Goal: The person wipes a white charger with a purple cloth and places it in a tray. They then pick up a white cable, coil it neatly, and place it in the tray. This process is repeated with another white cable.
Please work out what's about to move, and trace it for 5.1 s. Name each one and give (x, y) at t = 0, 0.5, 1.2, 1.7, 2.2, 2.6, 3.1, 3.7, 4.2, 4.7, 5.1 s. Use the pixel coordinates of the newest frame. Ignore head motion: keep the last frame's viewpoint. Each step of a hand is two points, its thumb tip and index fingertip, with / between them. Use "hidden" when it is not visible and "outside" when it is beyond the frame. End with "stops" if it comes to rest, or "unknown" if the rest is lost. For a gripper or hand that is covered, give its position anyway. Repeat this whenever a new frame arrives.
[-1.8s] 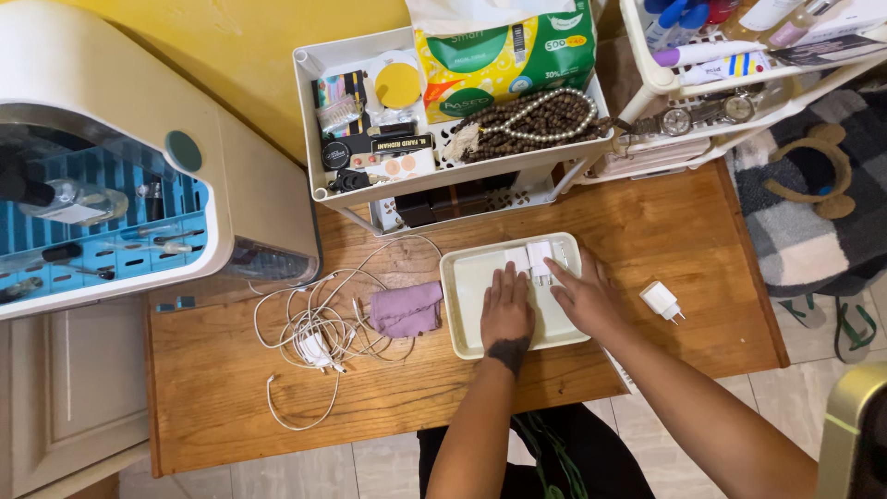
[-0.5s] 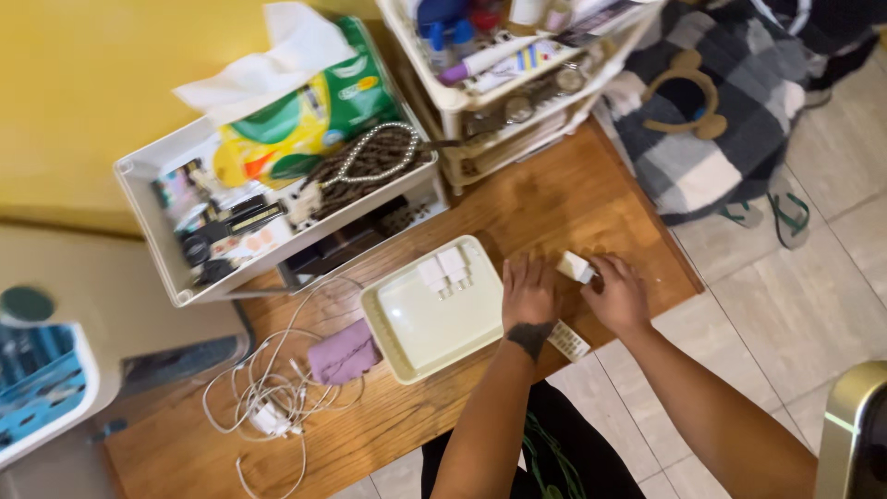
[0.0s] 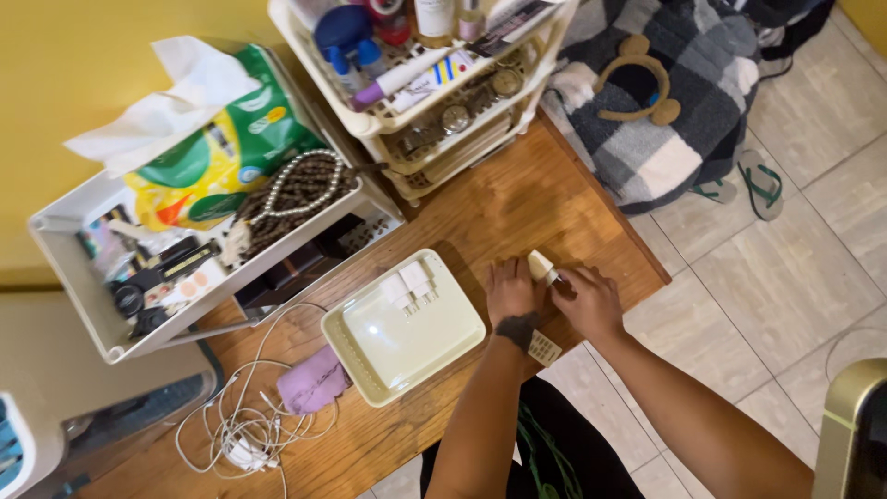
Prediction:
white charger plug: (542, 268) (439, 295) (409, 301) (411, 291) (413, 287) (402, 293) (420, 284) (441, 274) stops
white charger plug: (245, 453) (245, 453) (245, 453) (245, 453) (245, 453) (245, 453) (245, 453) (245, 453) (245, 453) (244, 439) (193, 469)
tangled white cable: (247, 427) (247, 427) (247, 427) (247, 427) (247, 427) (247, 427) (247, 427) (247, 427) (247, 427) (247, 427) (210, 440)
left hand: (546, 279)/(525, 255) (440, 314)/(414, 295) (397, 326)/(388, 310) (395, 317)/(396, 316) (396, 307)/(395, 313) (375, 310)/(368, 312) (293, 424)/(282, 422) outside/(258, 495) (263, 483)/(253, 476) (244, 464)/(233, 454) (207, 466)/(200, 453)
right hand: (554, 290)/(558, 271) (455, 317)/(452, 294) (428, 317)/(420, 295) (428, 324)/(415, 300) (436, 320)/(423, 297) (430, 323)/(421, 302) (367, 379)/(348, 357) (280, 468)/(263, 460) (257, 453)/(261, 417) (263, 438)/(256, 407) (236, 453)/(217, 425)

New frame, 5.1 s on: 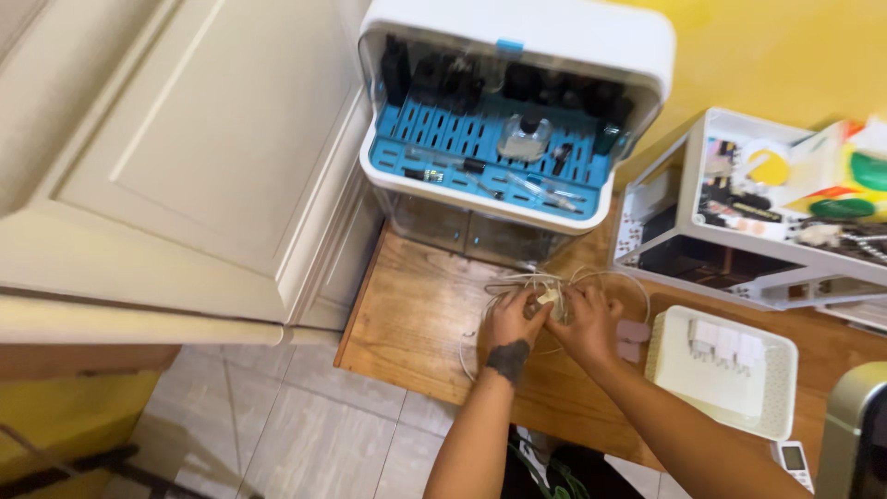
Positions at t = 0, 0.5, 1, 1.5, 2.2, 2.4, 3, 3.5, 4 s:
white charger plug: (552, 299) (565, 305) (591, 311) (626, 313) (632, 301) (660, 293) (686, 269) (627, 310) (621, 317)
tangled white cable: (541, 291) (559, 337) (569, 353) (583, 369) (588, 356) (573, 353) (547, 333) (549, 331) (512, 330)
left hand: (550, 305)/(540, 293) (563, 303)/(544, 296) (583, 303)/(562, 300) (608, 304)/(602, 297) (593, 287)/(598, 287) (562, 256)/(560, 261) (527, 310)/(521, 303) (527, 311)/(525, 305) (612, 323)/(600, 313)
right hand: (547, 315)/(563, 288) (567, 329)/(592, 294) (575, 330)/(588, 290) (610, 331)/(607, 281) (626, 325)/(619, 280) (654, 316)/(656, 273) (663, 289)/(669, 259) (615, 331)/(634, 294) (615, 336)/(623, 297)

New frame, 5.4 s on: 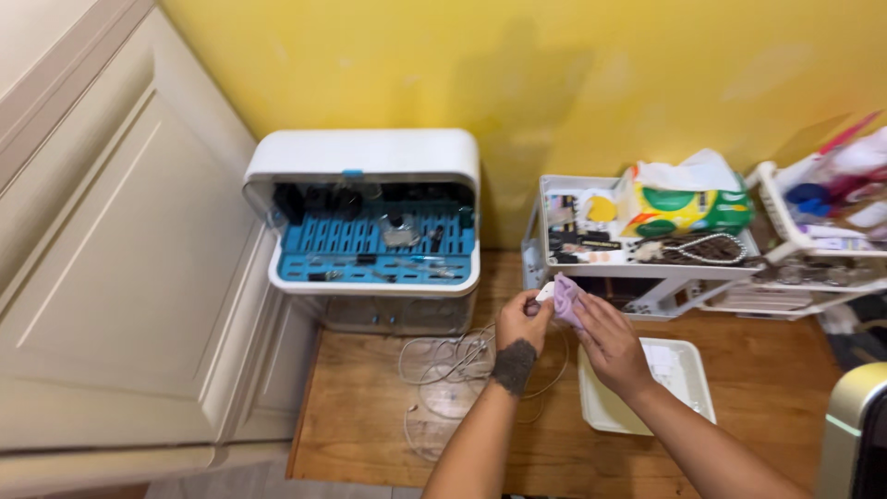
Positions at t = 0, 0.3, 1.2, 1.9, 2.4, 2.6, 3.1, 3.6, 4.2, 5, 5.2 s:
white charger plug: (546, 292) (585, 284) (608, 261) (627, 281) (631, 287) (640, 290) (640, 293) (651, 297) (652, 300) (645, 280) (654, 280)
purple cloth: (567, 299) (610, 283) (635, 260) (656, 286) (653, 282) (668, 288) (677, 296) (671, 300) (681, 301) (662, 272) (670, 279)
left hand: (552, 304)/(543, 297) (585, 288)/(578, 283) (618, 272)/(611, 255) (632, 290)/(622, 270) (634, 301)/(630, 275) (638, 303)/(635, 278) (648, 306)/(624, 273) (663, 315)/(650, 279) (661, 318)/(646, 282) (653, 296)/(641, 260) (655, 299)/(650, 260)
right hand: (578, 330)/(574, 304) (623, 313)/(621, 285) (650, 289)/(648, 257) (651, 298)/(644, 269) (666, 307)/(663, 267) (678, 308)/(673, 271) (684, 315)/(684, 287) (674, 327)/(677, 283) (693, 320)/(684, 279) (672, 289)/(667, 247) (664, 281)/(652, 268)

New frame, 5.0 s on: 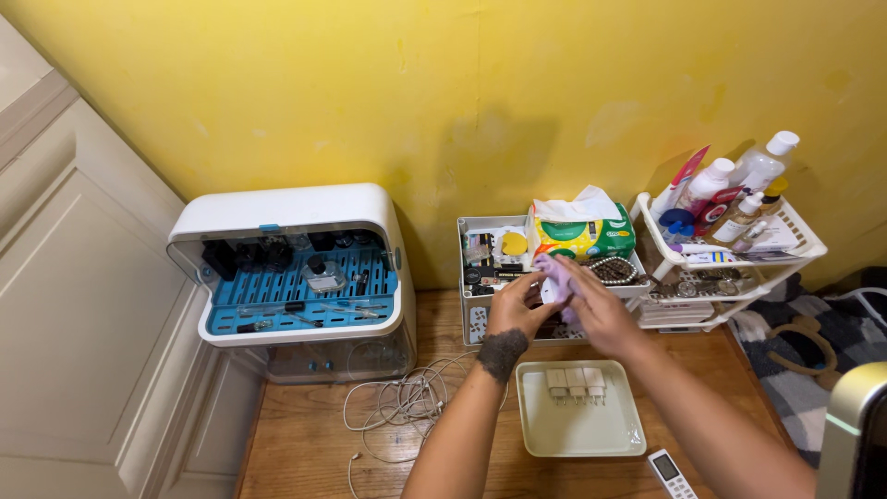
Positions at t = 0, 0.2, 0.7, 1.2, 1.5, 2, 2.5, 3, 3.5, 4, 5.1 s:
purple cloth: (564, 283) (581, 290) (574, 286) (569, 283) (581, 284) (593, 281) (565, 291) (558, 309) (575, 312) (572, 302) (552, 285)
left hand: (558, 305)/(546, 273) (558, 307)/(551, 273) (542, 295)/(533, 273) (545, 298)/(541, 276) (545, 301)/(540, 279) (546, 306)/(539, 282) (550, 307)/(526, 264) (545, 312)/(518, 265) (556, 314)/(541, 285) (538, 297)/(529, 288) (546, 306)/(541, 283)
right hand: (571, 297)/(563, 261) (572, 291)/(564, 281) (580, 301)/(572, 273) (577, 306)/(572, 273) (584, 304)/(581, 277) (599, 305)/(595, 271) (600, 310)/(568, 277) (592, 331)/(559, 302) (570, 332)/(567, 293) (565, 319)/(567, 281) (565, 296)/(556, 267)

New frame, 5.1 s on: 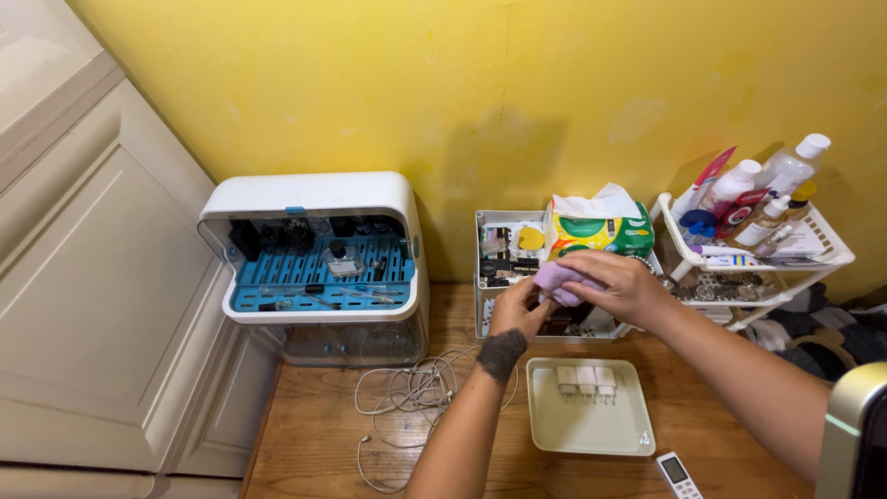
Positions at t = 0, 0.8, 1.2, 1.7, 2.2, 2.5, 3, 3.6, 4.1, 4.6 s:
white charger plug: hidden (546, 284) (539, 297) (527, 308) (564, 325) (576, 349) (561, 381) (541, 362) (539, 351) (535, 349)
purple cloth: (560, 280) (595, 262) (573, 272) (550, 272) (565, 260) stops
left hand: (552, 300)/(549, 277) (546, 299)/(538, 276) (542, 312)/(532, 291) (531, 321)/(522, 303) (554, 333)/(561, 314) (570, 360)/(575, 332) (560, 394)/(556, 368) (536, 374)/(537, 360) (535, 361)/(535, 359) (541, 361)/(534, 359)
right hand: (571, 288)/(563, 260) (600, 266)/(596, 243) (577, 274)/(575, 255) (556, 272)/(552, 255) (583, 328)/(570, 325) (591, 354)/(582, 345) (571, 391)/(566, 381) (583, 383)/(582, 375) (586, 379)/(590, 357) (578, 383)/(579, 358)

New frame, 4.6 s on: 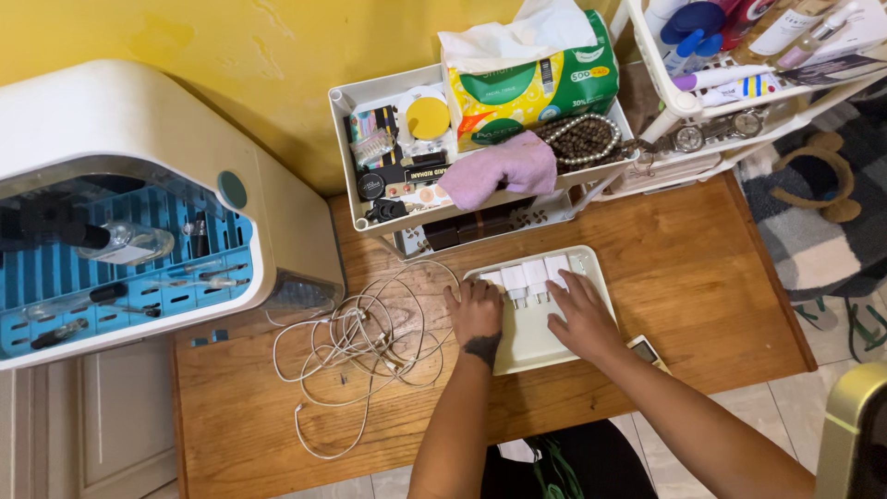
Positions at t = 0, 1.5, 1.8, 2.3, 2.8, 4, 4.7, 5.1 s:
white charger plug: (491, 283) (508, 311) stops
tangled white cable: (353, 340) (353, 340) (352, 337) (342, 348) (310, 346) (379, 364) (390, 343) (397, 321)
left hand: (501, 295)/(492, 293) (342, 402)/(335, 395) (324, 401)/(306, 382) (247, 379)/(248, 363) (156, 405)/(149, 372) (326, 422)/(326, 405) (343, 413)/(344, 372) (332, 388)/(338, 356)
right hand: (551, 317)/(550, 283) (385, 343)/(374, 323) (356, 349)/(349, 341) (332, 350)/(334, 332) (448, 291)/(455, 279) (447, 346)/(436, 331) (407, 363)/(388, 349) (418, 343)/(404, 306)

